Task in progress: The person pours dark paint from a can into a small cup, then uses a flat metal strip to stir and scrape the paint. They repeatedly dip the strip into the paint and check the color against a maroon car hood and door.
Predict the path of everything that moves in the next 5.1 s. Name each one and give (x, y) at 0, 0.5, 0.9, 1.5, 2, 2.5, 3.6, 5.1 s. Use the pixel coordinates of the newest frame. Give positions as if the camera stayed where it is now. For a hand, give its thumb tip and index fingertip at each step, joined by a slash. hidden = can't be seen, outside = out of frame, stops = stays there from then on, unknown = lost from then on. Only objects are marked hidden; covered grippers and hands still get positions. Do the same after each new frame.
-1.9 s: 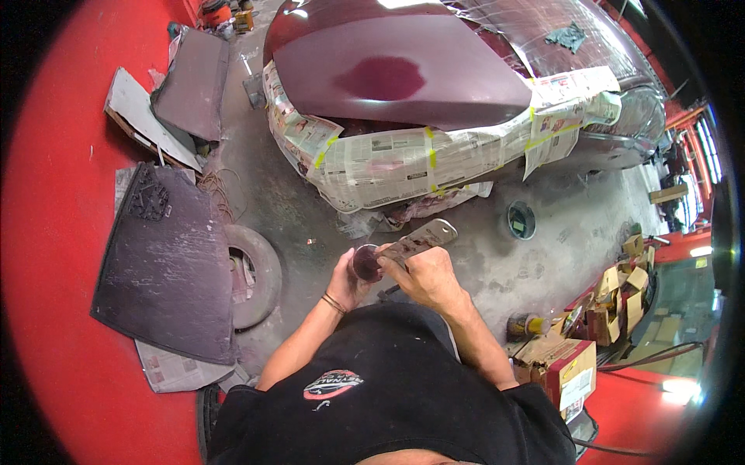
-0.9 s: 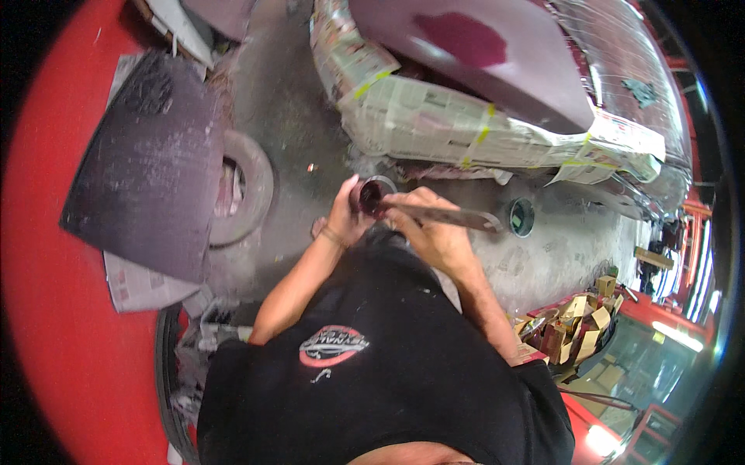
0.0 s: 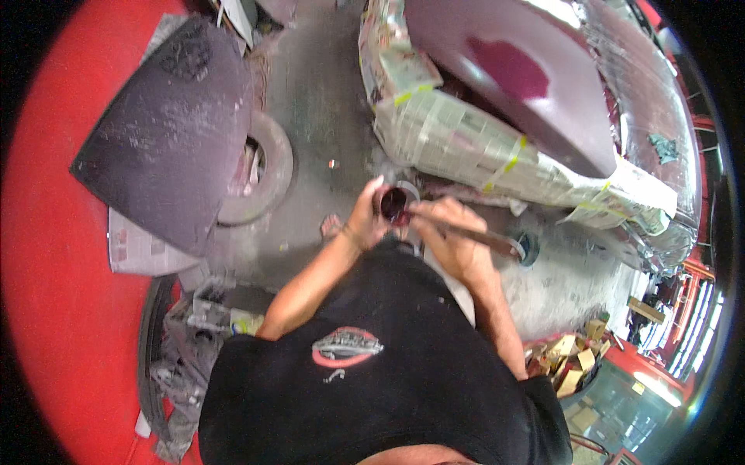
small clear cup of maroon paint: (395, 203) (374, 205) (352, 199) (298, 161) (281, 92) (278, 38) outside outside
flat metal stirring strip: (461, 230) (432, 216) (399, 199) (327, 139) (313, 37) outside outside outside
left hand: (379, 179)/(404, 194) (362, 182)/(383, 193) (339, 179)/(361, 188) (284, 146)/(303, 146) (272, 80)/(288, 76) (272, 29)/(286, 26) outside outside
right hand: (418, 227)/(418, 212) (400, 221)/(396, 205) (371, 220)/(362, 207) (316, 161)/(315, 149) (304, 47)/(299, 38) outside outside outside

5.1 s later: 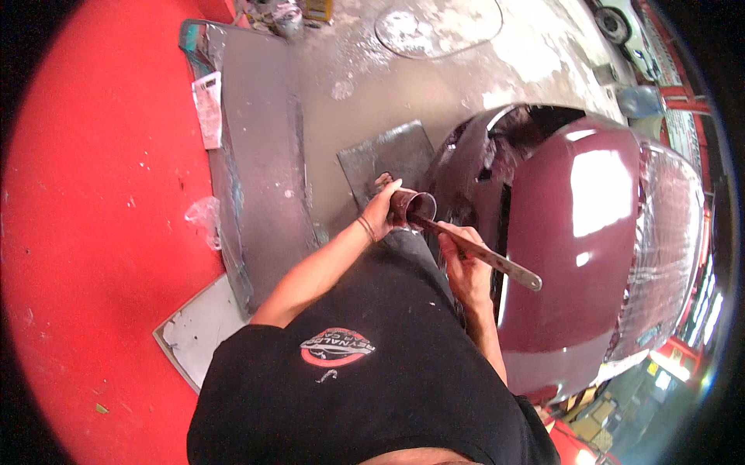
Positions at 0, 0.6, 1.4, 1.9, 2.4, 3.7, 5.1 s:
small clear cup of maroon paint: (411, 208) (389, 82) outside outside outside outside outside
flat metal stirring strip: (477, 251) (447, 59) outside outside outside outside outside
left hand: (398, 180)/(418, 198) (374, 67)/(395, 72) outside outside outside outside outside
right hand: (444, 238)/(444, 226) (425, 55)/(421, 48) outside outside outside outside outside

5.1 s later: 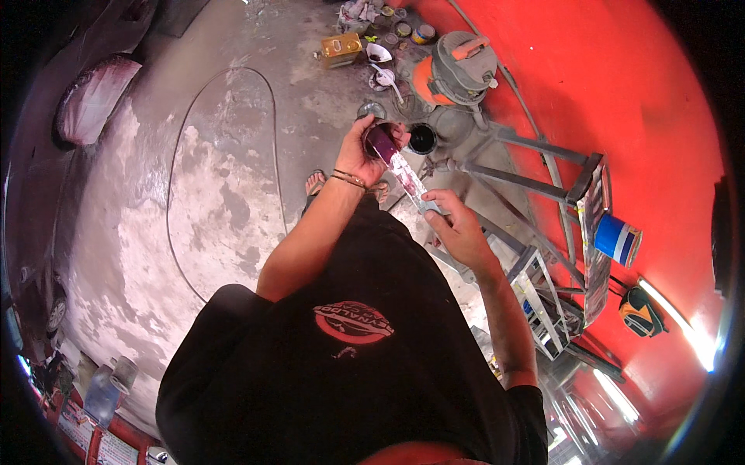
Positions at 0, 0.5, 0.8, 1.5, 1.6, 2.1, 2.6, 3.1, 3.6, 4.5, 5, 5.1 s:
small clear cup of maroon paint: (382, 141) (373, 147) (376, 146) (374, 150) (377, 152) (371, 156) (373, 159) (376, 159) (395, 159) (414, 152) (400, 154) (400, 151)
flat metal stirring strip: (409, 179) (408, 182) (420, 192) (424, 189) (423, 192) (407, 191) (415, 203) (429, 202) (437, 180) (477, 193) (440, 180) (436, 180)
left hand: (369, 115)/(389, 121) (362, 126)/(377, 129) (364, 127)/(381, 130) (367, 127)/(382, 133) (370, 129)/(384, 136) (363, 134)/(378, 142) (367, 140)/(376, 146) (368, 137)/(378, 145) (388, 136)/(395, 142) (408, 134)/(414, 139) (397, 135)/(405, 139) (393, 133)/(403, 137)
right hand: (430, 215)/(427, 199) (439, 214)/(434, 199) (448, 226)/(444, 210) (451, 231)/(457, 212) (447, 226)/(450, 211) (430, 210)/(424, 202) (438, 230)/(435, 222) (458, 237)/(456, 224) (463, 207)/(460, 184) (501, 223)/(500, 200) (468, 198)/(458, 195) (462, 197)/(453, 197)

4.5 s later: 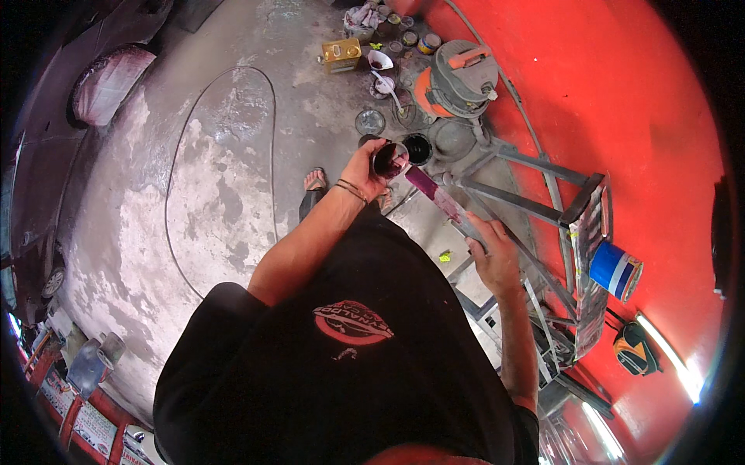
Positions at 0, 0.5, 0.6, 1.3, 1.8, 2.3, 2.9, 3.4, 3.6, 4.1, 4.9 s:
small clear cup of maroon paint: (388, 159) (370, 160) (371, 157) (366, 161) (360, 173) (370, 166) (372, 146) (364, 144) (368, 145) (390, 136) (417, 143)
flat metal stirring strip: (447, 206) (408, 189) (404, 189) (456, 242) (460, 202) (465, 166) (435, 151) (424, 154) (430, 157) (441, 181) (452, 167)
left hand: (382, 141)/(389, 146) (368, 141)/(377, 145) (364, 138)/(375, 143) (361, 142)/(370, 149) (358, 149)/(364, 159) (375, 149)/(378, 157) (375, 129)/(377, 139) (366, 128)/(370, 138) (370, 129)/(373, 139) (390, 123)/(393, 129) (413, 125)/(420, 134)
right hand: (472, 241)/(472, 214) (436, 210)/(427, 206) (430, 209)/(422, 208) (465, 254)/(457, 238) (464, 205)/(461, 202) (461, 165)/(458, 167) (430, 151)/(432, 155) (416, 156)/(419, 155) (420, 158)/(422, 161) (445, 189)/(446, 188) (451, 172)/(453, 174)

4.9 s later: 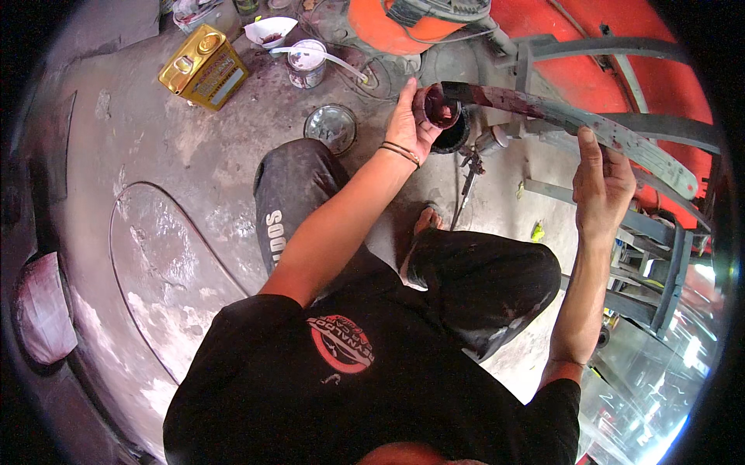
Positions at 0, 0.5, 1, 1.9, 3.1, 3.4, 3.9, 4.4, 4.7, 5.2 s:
small clear cup of maroon paint: (436, 107) (411, 100) (423, 104) (354, 125) (437, 111) (423, 109) (411, 98) (396, 88) (385, 84) (364, 83)
flat metal stirring strip: (573, 120) (611, 111) (542, 117) (457, 114) (553, 125) (509, 78) (502, 64) (476, 51) (462, 48) (450, 35)
left hand: (409, 80)/(430, 88) (379, 82)/(403, 82) (387, 87)/(411, 87) (321, 109)/(348, 108) (409, 89)/(430, 94) (396, 87)/(418, 88) (386, 81)/(404, 79) (366, 73)/(386, 71) (360, 70)/(378, 69) (342, 68)/(356, 62)
right hand: (586, 133)/(581, 133) (646, 154)/(640, 142) (572, 138)/(563, 134) (446, 126)/(451, 129) (544, 127)/(538, 133) (484, 93)/(492, 102) (497, 90)/(490, 96) (490, 435)/(464, 426) outside/(422, 445) outside

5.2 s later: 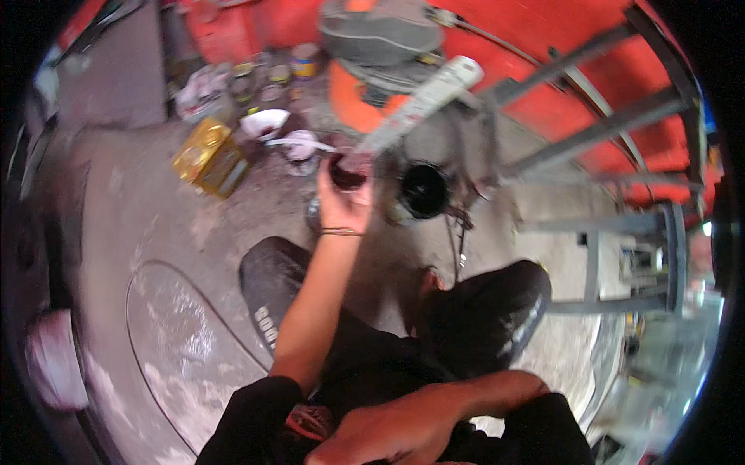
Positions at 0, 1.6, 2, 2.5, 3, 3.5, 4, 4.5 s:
small clear cup of maroon paint: (348, 170) (352, 212) (357, 202) (346, 189) (342, 201) (340, 210) (348, 211) (356, 208)
flat metal stirring strip: (412, 112) (419, 203) (420, 193) (434, 211) (405, 199) (396, 210) (405, 215) (407, 209)
left hand: (328, 159)/(339, 152) (323, 192)/(345, 196) (328, 186)/(346, 188) (319, 175)/(339, 172) (316, 185)/(338, 184) (312, 192)/(336, 194) (322, 194)/(342, 197) (330, 190)/(350, 191)
right hand: outside (394, 212)/(390, 203) (399, 200)/(394, 189) (419, 213)/(417, 204) (391, 202)/(385, 191) (375, 213)/(369, 202) (379, 215)/(369, 203) (388, 210)/(379, 198)

